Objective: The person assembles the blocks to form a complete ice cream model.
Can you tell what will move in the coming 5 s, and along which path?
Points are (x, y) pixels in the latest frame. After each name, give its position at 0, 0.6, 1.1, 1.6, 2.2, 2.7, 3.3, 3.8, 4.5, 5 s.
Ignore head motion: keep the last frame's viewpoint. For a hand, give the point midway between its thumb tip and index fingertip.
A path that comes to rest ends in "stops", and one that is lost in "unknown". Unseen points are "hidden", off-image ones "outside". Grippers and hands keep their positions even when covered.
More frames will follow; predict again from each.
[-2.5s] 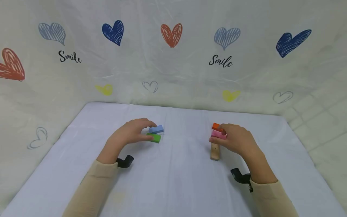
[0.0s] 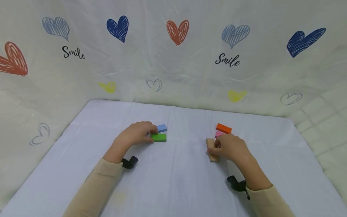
green block: (159, 137) (162, 138) (165, 138) (169, 138) (174, 138) (175, 138) (176, 138) (178, 138) (182, 138) (183, 138)
long plain wooden block: (212, 150) (211, 150) (211, 150) (208, 151) (206, 150) (204, 151) (201, 152) (199, 152) (196, 153) (194, 153)
left hand: (159, 140) (162, 140) (165, 140) (169, 140) (174, 140) (175, 140) (176, 140) (178, 141) (181, 140) (183, 140)
right hand: (217, 153) (216, 151) (216, 151) (213, 152) (211, 152) (209, 153) (207, 154) (205, 154) (201, 154) (199, 154)

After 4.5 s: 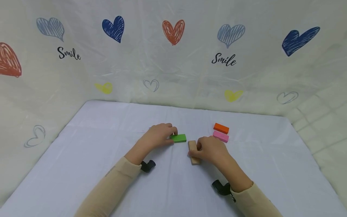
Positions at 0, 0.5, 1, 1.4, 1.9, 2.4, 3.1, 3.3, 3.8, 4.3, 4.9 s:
green block: (179, 138) (181, 138) (182, 138) (184, 138) stops
long plain wooden block: (194, 153) (192, 152) (190, 153) (190, 153) (187, 153) stops
left hand: (179, 140) (180, 140) (182, 140) (184, 140) stops
right hand: (199, 154) (197, 154) (197, 155) (196, 156) (192, 156) (192, 156) (192, 157) (193, 157) (196, 149) (196, 142) (196, 143)

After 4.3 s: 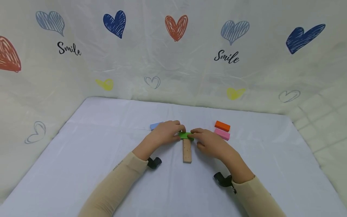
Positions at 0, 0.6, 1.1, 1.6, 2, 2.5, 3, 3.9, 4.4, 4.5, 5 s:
pink block: (222, 134) (222, 134) (222, 134) (222, 134) (222, 134) (222, 134) (222, 134) (219, 133) (214, 132) (213, 132) (209, 131)
right hand: (197, 140) (197, 141) (196, 141) (196, 142) (198, 139) (215, 128) (231, 133) (224, 136) (219, 135) (218, 135) (215, 135)

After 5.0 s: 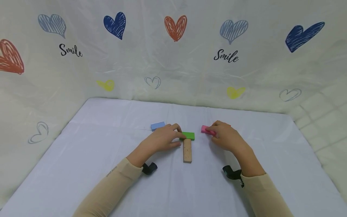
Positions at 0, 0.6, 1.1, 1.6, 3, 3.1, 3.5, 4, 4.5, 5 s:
pink block: (209, 130) (206, 131) (205, 130) (201, 130) (191, 129) (190, 129) (189, 129) stops
right hand: (215, 134) (212, 133) (212, 131) (207, 130) (196, 131) stops

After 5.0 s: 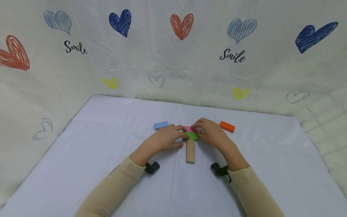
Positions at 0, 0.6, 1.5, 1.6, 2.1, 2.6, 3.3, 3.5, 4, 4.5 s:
light blue block: (162, 125) (162, 125) (161, 125) (161, 125) (161, 126) (162, 125) (169, 126) (169, 126) (172, 125) (175, 124)
left hand: (190, 142) (187, 138) (165, 126) (165, 126) (165, 127) (165, 124) (172, 128) (173, 128) (175, 127) (178, 126)

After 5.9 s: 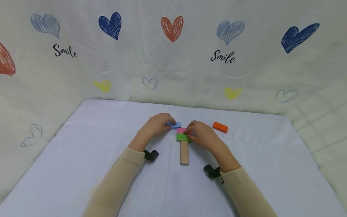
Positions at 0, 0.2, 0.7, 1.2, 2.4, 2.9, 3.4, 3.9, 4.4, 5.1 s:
light blue block: (173, 125) (175, 126) (177, 125) (178, 125) (182, 126) stops
left hand: (177, 126) (178, 127) (181, 127) (182, 127) (183, 129) (184, 129) (185, 129) (186, 129) (186, 130) (180, 130)

